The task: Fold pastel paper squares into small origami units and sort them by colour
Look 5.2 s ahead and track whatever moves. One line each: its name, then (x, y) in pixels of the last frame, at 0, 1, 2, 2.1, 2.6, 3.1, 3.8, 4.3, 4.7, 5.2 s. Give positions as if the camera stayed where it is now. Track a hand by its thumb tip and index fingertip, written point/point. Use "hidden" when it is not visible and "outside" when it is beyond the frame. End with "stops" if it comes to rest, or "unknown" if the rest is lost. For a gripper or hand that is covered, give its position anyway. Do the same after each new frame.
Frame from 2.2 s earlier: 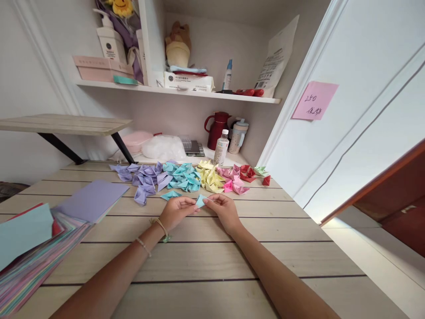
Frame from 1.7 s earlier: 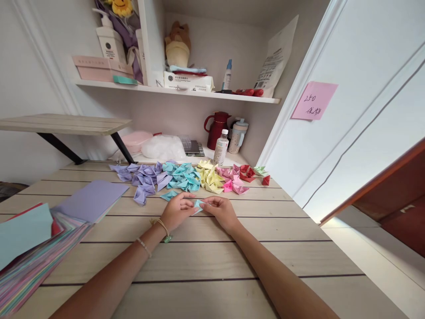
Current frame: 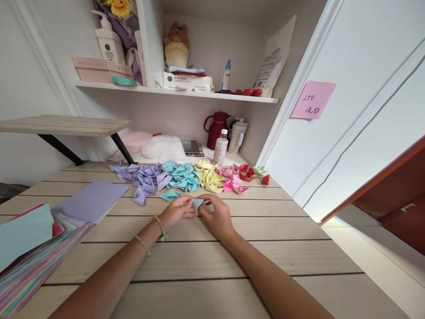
left hand: (197, 203)/(198, 203) (201, 208)/(202, 199) (195, 203)/(197, 196) (195, 201)/(197, 197) (198, 207)/(194, 198) (197, 207)/(198, 200) (198, 206)/(196, 196) (199, 210)/(197, 198) (198, 209)/(196, 196) (194, 206)/(191, 191)
right hand: (203, 207)/(198, 199) (204, 204)/(200, 199) (203, 205)/(199, 200) (203, 204)/(199, 200) (200, 205)/(200, 198) (205, 203)/(202, 199) (204, 208)/(199, 206) (203, 209)/(200, 209) stops

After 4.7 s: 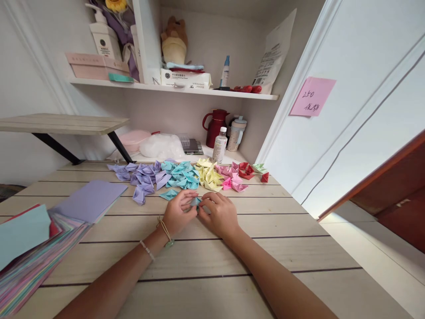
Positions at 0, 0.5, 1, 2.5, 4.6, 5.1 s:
light blue paper square: (21, 233) (21, 233) (21, 233) (21, 233) (181, 200) (198, 202)
left hand: (198, 208)/(196, 195) (194, 205)/(191, 189) (201, 208)/(199, 197) (188, 191)/(189, 196) unknown
right hand: (203, 207)/(201, 207) (201, 208)/(198, 209) (204, 202)/(201, 202) (209, 197)/(206, 195) (203, 191)/(202, 189) (213, 211)/(207, 191)

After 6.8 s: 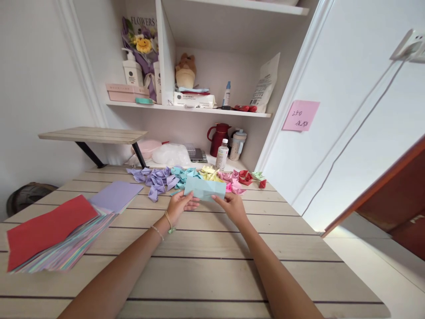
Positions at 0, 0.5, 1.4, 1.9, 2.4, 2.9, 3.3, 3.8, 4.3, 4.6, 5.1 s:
light blue paper square: (205, 189) (202, 187) (199, 190) (194, 189) (196, 191) (196, 190) (196, 191) (184, 182) (201, 202) (200, 191) (201, 191)
left hand: (194, 194)/(194, 196) (194, 195)/(192, 193) (197, 199)/(180, 183) (192, 194)/(192, 190) (202, 205)/(200, 198) (199, 200)/(195, 193) (200, 201)/(182, 183) (189, 191)/(188, 195) (198, 202)/(199, 193) (201, 204)/(200, 192) (201, 203)/(197, 197)
right hand: (214, 198)/(219, 206) (216, 195)/(215, 198) (212, 196)/(215, 192) (201, 214)/(197, 199) (210, 199)/(211, 203) (210, 198)/(212, 199) (206, 202)/(205, 200) (213, 196)/(212, 197) (207, 209)/(203, 194) (209, 200)/(208, 200) (208, 199)/(211, 200)

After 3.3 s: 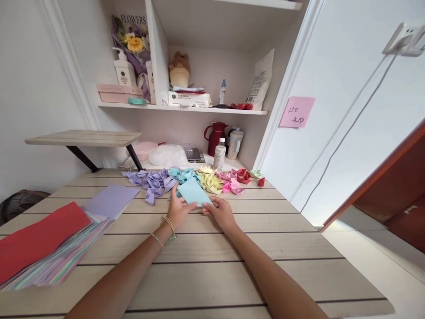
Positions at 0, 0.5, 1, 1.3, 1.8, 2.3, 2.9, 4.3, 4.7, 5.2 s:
light blue paper square: (194, 193) (181, 184) (199, 204) (198, 193) (198, 192) (199, 192) (201, 199) (206, 210) (206, 216) (200, 214)
left hand: (198, 203)/(179, 185) (187, 193)/(186, 197) (196, 204)/(197, 194) (199, 206)/(198, 194) (199, 204)/(195, 199) (197, 200)/(188, 187) (196, 201)/(197, 199) (197, 198)/(200, 201) (200, 203)/(202, 208) (197, 201)/(196, 194)
right hand: (204, 204)/(204, 202) (211, 197)/(211, 198) (205, 211)/(201, 196) (208, 202)/(206, 202) (206, 201)/(210, 201) (210, 198)/(214, 193) (208, 201)/(203, 204) (208, 206)/(202, 200) (207, 210)/(200, 207) (206, 215)/(199, 209)

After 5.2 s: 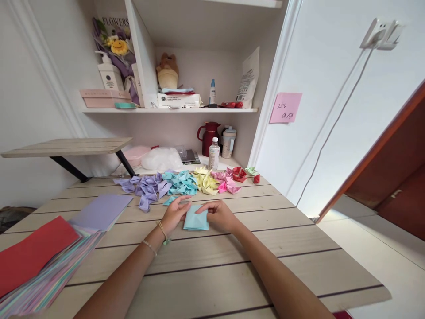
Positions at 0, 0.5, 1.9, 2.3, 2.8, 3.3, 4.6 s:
light blue paper square: (197, 218) (198, 211) (200, 211) (196, 217) (198, 220) (200, 220) (196, 197)
left hand: (193, 205)/(191, 198) (192, 205)/(190, 200) (195, 208)/(192, 203) (196, 208)/(194, 205) (196, 210)/(194, 207) (197, 211)/(194, 209) (192, 205)/(188, 205)
right hand: (203, 218)/(195, 212) (205, 210)/(200, 205) (205, 201)/(207, 207) (201, 208)/(202, 207) (202, 207)/(206, 207) (201, 208)/(201, 204) (206, 200)/(207, 198)

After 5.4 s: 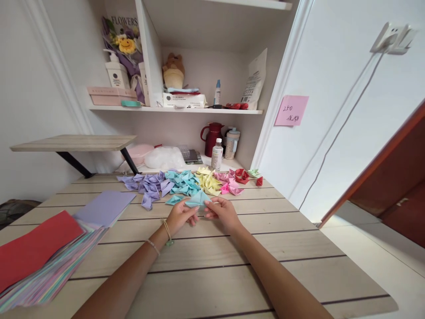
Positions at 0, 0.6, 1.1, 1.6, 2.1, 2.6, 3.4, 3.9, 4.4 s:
light blue paper square: (198, 200) (202, 204) (200, 205) (195, 205) (195, 203) (201, 210) (197, 209) (196, 208) (199, 206)
left hand: (199, 208)/(197, 206) (198, 209)/(193, 202) (200, 212)/(199, 209) (195, 203)/(195, 208) (196, 205)/(196, 205) (199, 210)/(200, 211) (197, 207)/(199, 202) (195, 205)/(190, 200) (197, 208)/(194, 207)
right hand: (207, 202)/(208, 204) (207, 204)/(210, 202) (206, 204)/(205, 199) (208, 199)/(207, 193) (202, 206)/(197, 206) (202, 212)/(198, 209) (206, 207)/(203, 195) (200, 215)/(200, 200) (204, 205)/(203, 208)

